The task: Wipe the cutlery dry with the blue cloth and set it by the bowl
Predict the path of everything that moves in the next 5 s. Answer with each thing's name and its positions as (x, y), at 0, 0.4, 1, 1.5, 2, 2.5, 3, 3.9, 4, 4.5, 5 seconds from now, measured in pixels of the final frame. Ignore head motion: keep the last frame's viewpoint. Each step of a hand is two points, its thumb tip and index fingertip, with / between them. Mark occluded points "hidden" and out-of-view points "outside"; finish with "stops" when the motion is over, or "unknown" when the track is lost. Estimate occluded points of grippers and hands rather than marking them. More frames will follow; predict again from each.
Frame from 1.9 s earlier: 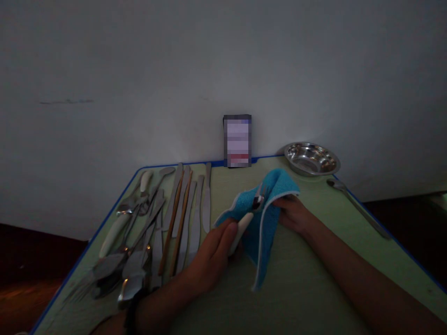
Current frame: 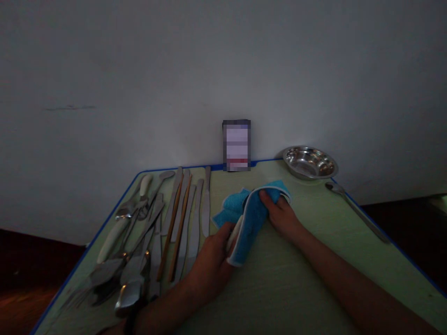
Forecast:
blue cloth: (251, 214) (251, 217) (251, 209) (250, 208) (249, 206) (255, 210) (244, 216) (250, 181) (244, 166) (247, 165) (239, 160)
white-handled fork: (235, 233) (238, 232) (239, 227) (240, 223) (243, 223) (240, 235) hidden hidden hidden hidden hidden
left hand: (243, 246)/(246, 237) (244, 241)/(247, 241) (242, 239)/(245, 251) (232, 227)/(232, 250) (236, 234)/(234, 258) (245, 244)/(242, 265) (242, 241)/(242, 256) (191, 153)/(188, 170) (189, 122)/(188, 134) (231, 139)/(232, 142) (225, 145)/(233, 145)
right hand: (260, 193)/(260, 205) (256, 197)/(257, 210) (260, 195)/(255, 192) (256, 211)/(251, 197) (259, 200)/(258, 194) (258, 200)/(255, 198) (254, 197)/(248, 197) (250, 174)/(243, 181) (243, 163)/(233, 167) (239, 154)/(235, 170) (235, 149)/(241, 168)

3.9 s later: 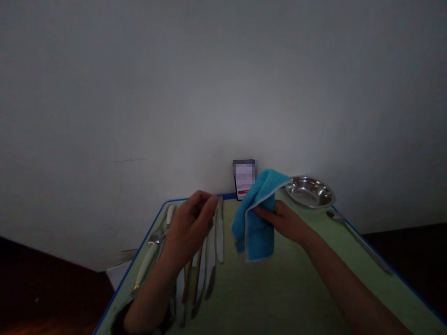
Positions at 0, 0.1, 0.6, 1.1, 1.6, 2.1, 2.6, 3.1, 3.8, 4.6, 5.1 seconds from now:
blue cloth: (257, 216) (252, 205) (254, 203) (248, 198) (248, 194) (255, 200) (251, 182) (251, 179) (254, 179) (251, 198) (253, 201)
white-handled fork: hidden hidden hidden hidden hidden hidden hidden (237, 186) (240, 194) (231, 189) (226, 186)
left hand: (218, 201)/(215, 212) (218, 183)/(215, 187) (242, 185)/(243, 185) (237, 187)/(243, 187) (238, 180)/(241, 178) (245, 190)/(251, 188) (239, 183)/(243, 181) (243, 189)/(237, 189) (244, 197)/(244, 192) (236, 188)/(236, 201) (233, 187)/(235, 190)
right hand: (256, 211)/(251, 216) (251, 204)/(244, 205) (248, 195)/(245, 206) (245, 190)/(250, 204) (250, 185)/(245, 196) (257, 175)/(255, 186) (250, 180)/(247, 182) (250, 179)/(249, 179) (253, 181)/(252, 182) (252, 187)/(247, 184) (253, 188)/(250, 190)

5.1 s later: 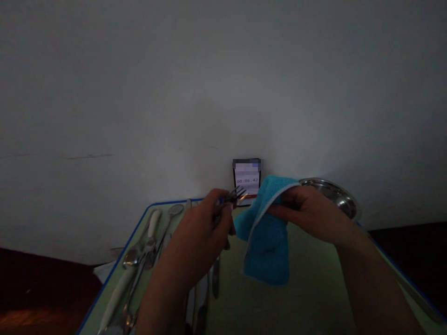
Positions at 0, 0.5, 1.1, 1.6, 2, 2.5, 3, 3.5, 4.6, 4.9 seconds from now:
blue cloth: (267, 231) (265, 233) (266, 238) (268, 243) (265, 250) (284, 254) (280, 261) (293, 269) (314, 264) (317, 264)
white-handled fork: (226, 205) (245, 235) (254, 244) (250, 229) (247, 215) (248, 219) (249, 222) (250, 225) (261, 230) (260, 229)
left hand: (236, 208)/(239, 211) (248, 213)/(249, 221) (252, 211)/(251, 214) (252, 206)/(249, 218) (249, 203)/(248, 207) (249, 204)/(242, 216) (250, 206)/(246, 225) (245, 206)/(239, 229) (245, 216)/(235, 248) (244, 216)/(235, 247)
right hand: (267, 211)/(261, 211) (264, 216)/(254, 204) (260, 222)/(253, 218) (259, 221)/(253, 219) (254, 240)/(249, 225) (255, 225)/(253, 226) (250, 225)/(248, 228) (258, 231)/(260, 235) (289, 241)/(277, 237) (292, 241)/(283, 237)

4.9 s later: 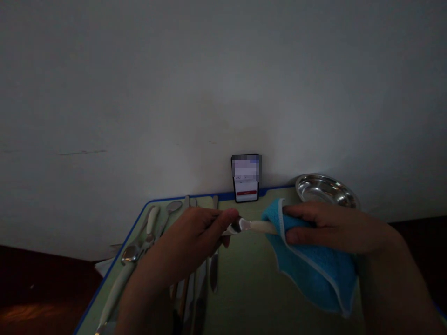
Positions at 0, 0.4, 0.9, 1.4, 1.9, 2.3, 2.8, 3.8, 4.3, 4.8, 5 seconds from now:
blue cloth: (313, 261) (279, 268) (314, 261) (298, 268) (286, 292) (281, 253) (279, 205) (345, 314) (307, 299) (283, 205) (281, 263)
white-handled fork: (256, 226) (254, 225) (251, 223) (238, 211) (236, 199) (233, 203) (252, 212) (261, 262) (251, 262) (234, 247) (240, 252)
left hand: (239, 213)/(231, 244) (246, 216)/(236, 247) (233, 212)/(227, 241) (228, 195)/(225, 217) (243, 215)/(244, 221) (244, 200)/(244, 209) (261, 223)/(262, 229) (262, 257)/(248, 276) (251, 243)/(230, 277) (231, 231)/(226, 251) (240, 233)/(226, 258)
right hand: (288, 238)/(279, 234) (248, 237)/(254, 241) (289, 232)/(281, 231) (269, 224)/(263, 228) (254, 235)/(253, 242) (281, 214)/(288, 235) (325, 178)/(287, 197) (297, 266)/(293, 256) (271, 254)/(275, 252) (343, 197)/(287, 196) (275, 250)/(249, 220)

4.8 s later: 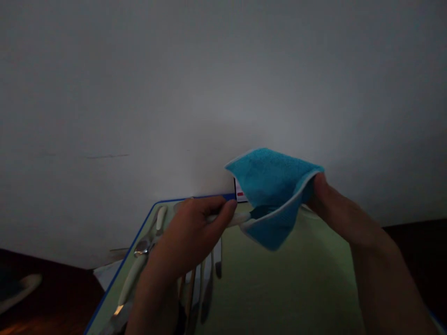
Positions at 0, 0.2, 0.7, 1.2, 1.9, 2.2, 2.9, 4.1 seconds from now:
blue cloth: (274, 190) (273, 228) (279, 250) (296, 239) (273, 242) (274, 229) (272, 235) (274, 236)
white-handled fork: (239, 219) (243, 222) (248, 224) (234, 214) (238, 220) stops
left hand: (237, 205)/(232, 224) (243, 207)/(233, 228) (250, 210)/(235, 232) (235, 221)/(224, 233) (240, 221)/(227, 239) (246, 222)/(230, 238) (244, 223)/(224, 240) (244, 218)/(232, 234)
right hand: (312, 179)/(277, 184) (267, 217)/(249, 203) (263, 232)/(269, 234) (278, 209)/(271, 212) (271, 224)/(254, 189) (271, 208)/(256, 185) (269, 214)/(270, 182) (260, 213)/(257, 214)

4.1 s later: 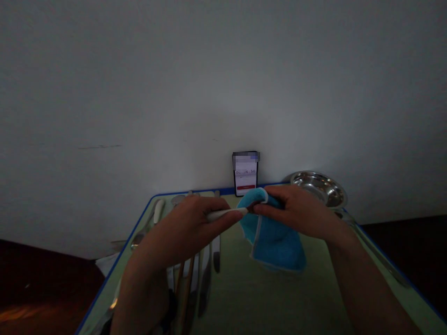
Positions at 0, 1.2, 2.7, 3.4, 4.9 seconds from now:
blue cloth: (272, 233) (277, 201) (276, 250) (262, 226) (251, 236)
white-handled fork: (235, 213) (222, 205) (237, 212) (234, 199) (255, 245)
left hand: (240, 214)/(228, 230) (228, 207)/(222, 218) (238, 213)/(227, 228) (237, 204)/(235, 223) (240, 203)/(232, 217)
right hand: (258, 209)/(255, 210) (282, 178)/(269, 185) (263, 211)/(253, 209) (258, 186)/(258, 192) (236, 205)/(241, 217)

